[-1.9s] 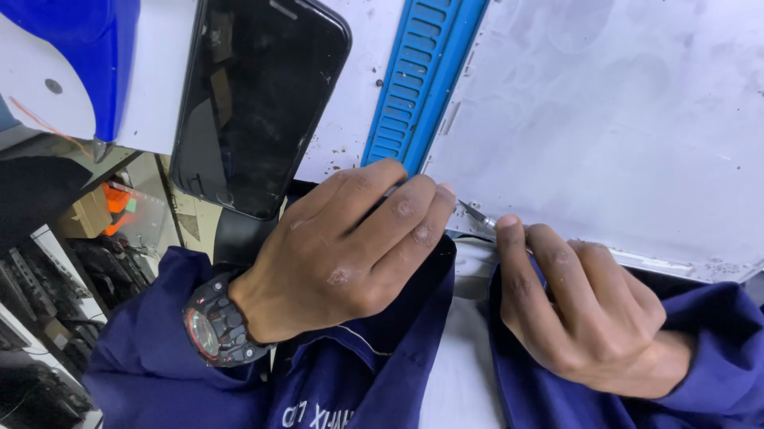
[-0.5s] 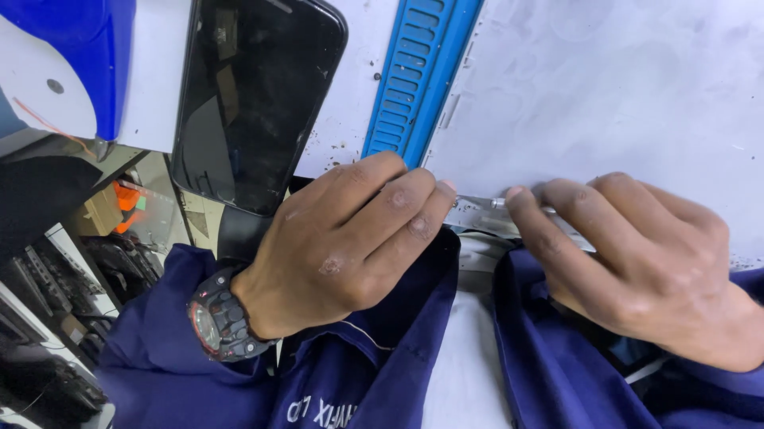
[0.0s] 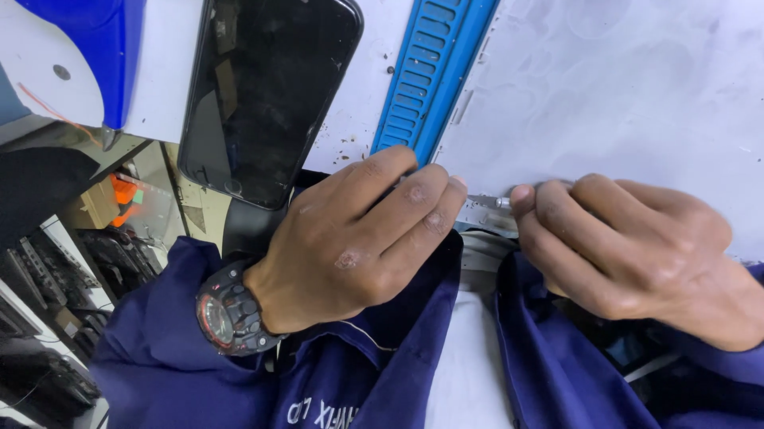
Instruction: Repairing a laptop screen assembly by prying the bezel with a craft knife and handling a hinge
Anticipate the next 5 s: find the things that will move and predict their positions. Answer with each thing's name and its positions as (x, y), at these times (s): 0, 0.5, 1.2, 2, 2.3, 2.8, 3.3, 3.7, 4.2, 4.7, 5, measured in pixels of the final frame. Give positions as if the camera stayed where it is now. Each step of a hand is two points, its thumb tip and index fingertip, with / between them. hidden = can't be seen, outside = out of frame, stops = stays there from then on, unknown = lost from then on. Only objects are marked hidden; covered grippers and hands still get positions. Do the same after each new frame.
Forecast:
silver craft knife: (579, 211) (586, 197) (592, 184) (589, 181) (590, 177) (592, 186) (594, 181) (599, 192) (547, 149) (589, 168) (601, 190)
left hand: (457, 177)/(450, 188) (451, 185)/(436, 197) (439, 185)/(428, 203) (442, 183)/(427, 207) (442, 188)/(429, 206) (428, 184)/(423, 205) (421, 178)/(408, 207) (430, 182)/(418, 196) (419, 167)/(406, 204) (442, 169)/(441, 180) (447, 170)/(436, 187)
right hand: (521, 194)/(555, 230) (548, 192)/(533, 194) (506, 186)/(513, 192) (551, 178)/(530, 192) (520, 195)/(521, 199) (516, 184)/(511, 189) (507, 183)/(502, 186) (493, 190)/(510, 194) (499, 197)/(493, 184) (525, 172)/(502, 174) (499, 176)/(522, 198)

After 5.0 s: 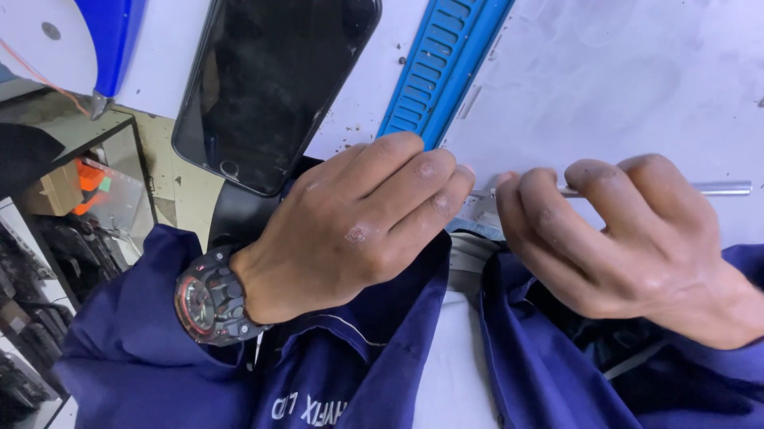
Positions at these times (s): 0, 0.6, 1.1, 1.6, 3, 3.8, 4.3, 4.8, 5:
silver craft knife: (606, 191) (613, 178) (606, 199) (605, 178) (687, 276) (640, 291) (534, 250) (521, 235) (521, 231)
left hand: (462, 164)/(450, 180) (461, 165)/(456, 178) (461, 170)/(468, 170) (463, 174)/(463, 174) (479, 217)/(479, 205) (474, 261)/(468, 206) (413, 210)/(455, 182) (425, 198)/(450, 164) (424, 196)/(451, 164)
right hand: (508, 174)/(528, 197) (522, 165)/(528, 174) (517, 182)/(528, 190) (526, 174)/(526, 179) (622, 251)/(604, 250) (614, 284)/(585, 257) (498, 217)/(496, 207) (493, 204)/(487, 194) (493, 205)/(487, 190)

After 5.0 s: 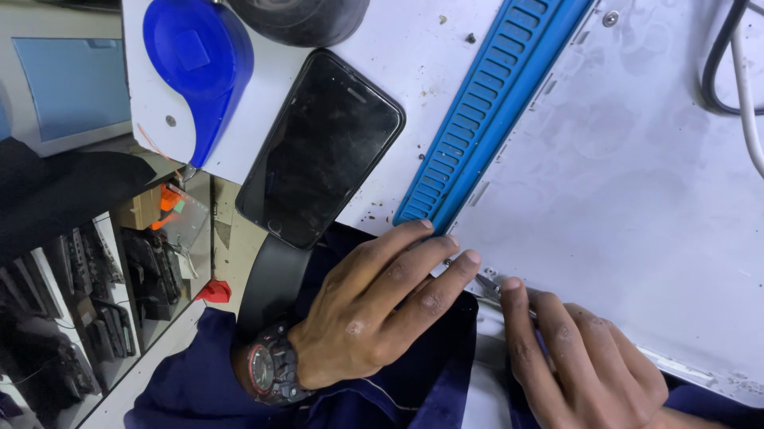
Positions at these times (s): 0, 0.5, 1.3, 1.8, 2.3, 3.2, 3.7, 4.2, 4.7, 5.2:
left hand: (447, 280)/(475, 254) (443, 258)/(482, 267) (451, 264)/(477, 277) (441, 262)/(480, 275) (437, 254)/(479, 275) (442, 263)/(472, 274) (437, 259)/(482, 260) (446, 260)/(477, 272) (437, 256)/(477, 276) (440, 260)/(475, 257)
right hand: (516, 293)/(512, 277) (510, 286)/(509, 273) (513, 278)/(509, 278) (518, 296)/(505, 276) (515, 282)/(509, 277) (517, 310)/(505, 279) (521, 302)/(512, 277) (516, 297)/(512, 276) stops

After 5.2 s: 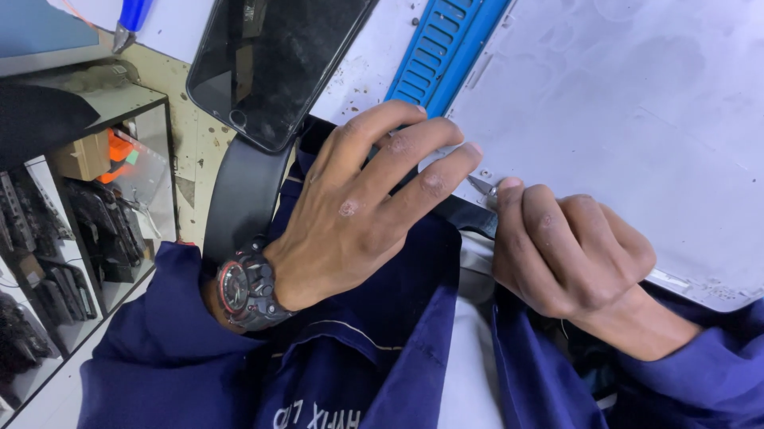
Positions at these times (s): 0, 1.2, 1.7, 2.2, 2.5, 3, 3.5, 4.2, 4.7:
silver craft knife: (543, 234) (557, 240) (543, 236) (542, 227) (534, 228) (641, 197) (672, 227) (487, 261) (476, 254)
left hand: (432, 154)/(472, 147) (414, 156)/(486, 156) (432, 166)/(469, 165) (434, 156)/(470, 133) (440, 156)/(464, 151) (433, 160)/(450, 113) (441, 161)/(436, 97) (442, 150)/(460, 101) (437, 133)/(460, 100)
right hand: (516, 196)/(509, 187) (529, 202)/(515, 185) (518, 202)/(501, 183) (519, 197)/(500, 180) (504, 195)/(496, 180) (647, 211)/(664, 205) (647, 261)/(650, 229) (463, 211)/(490, 230) (454, 202)/(477, 234)

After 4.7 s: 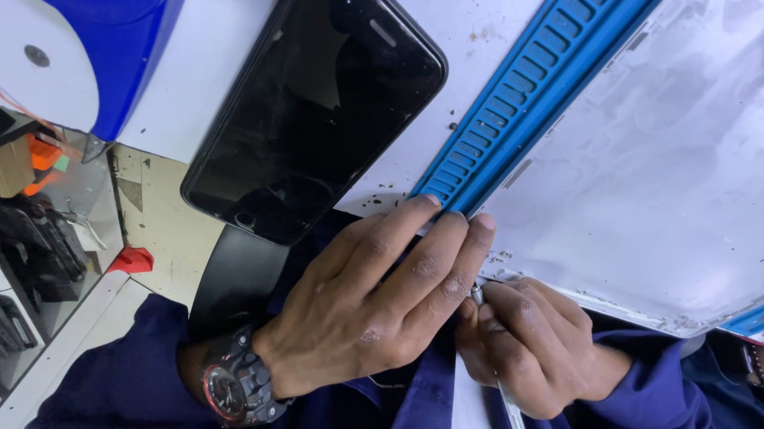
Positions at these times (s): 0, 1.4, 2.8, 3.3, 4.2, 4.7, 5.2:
silver craft knife: (495, 363) (477, 356) (604, 301) (595, 284) (566, 358) (519, 397) (488, 392)
left hand: (467, 269)/(485, 222) (477, 247)/(493, 218) (470, 249)/(484, 238) (446, 242)/(462, 256) (457, 253)/(446, 270) (445, 252)/(461, 238) (452, 255)/(465, 232)
right hand: (469, 303)/(492, 335) (470, 295)/(482, 347) (576, 292)/(549, 274) (549, 261)/(528, 250) (492, 306)/(491, 282) (492, 348)/(494, 301) (467, 341)/(478, 303)

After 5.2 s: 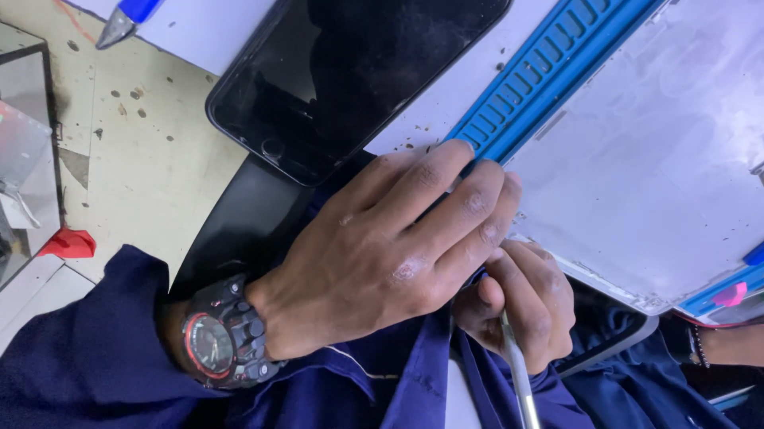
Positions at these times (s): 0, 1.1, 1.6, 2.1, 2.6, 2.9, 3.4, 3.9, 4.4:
silver craft knife: (512, 346) (531, 338) (519, 333) (516, 337) (499, 328) (548, 328) (515, 334) (513, 331) (509, 330)
left hand: (498, 199)/(508, 179) (506, 194)/(522, 169) (507, 198)/(523, 171) (509, 200)/(523, 167) (528, 181)/(526, 161) (516, 180)/(528, 162) (521, 184)/(528, 158) (526, 193)/(530, 155) (522, 190)/(533, 158)
right hand: (494, 295)/(498, 263) (508, 297)/(508, 265) (499, 290)/(505, 269) (490, 293)/(501, 265) (477, 273)/(490, 260) (523, 300)/(521, 267) (487, 283)/(498, 261) (485, 279)/(497, 257) (481, 281)/(495, 259)

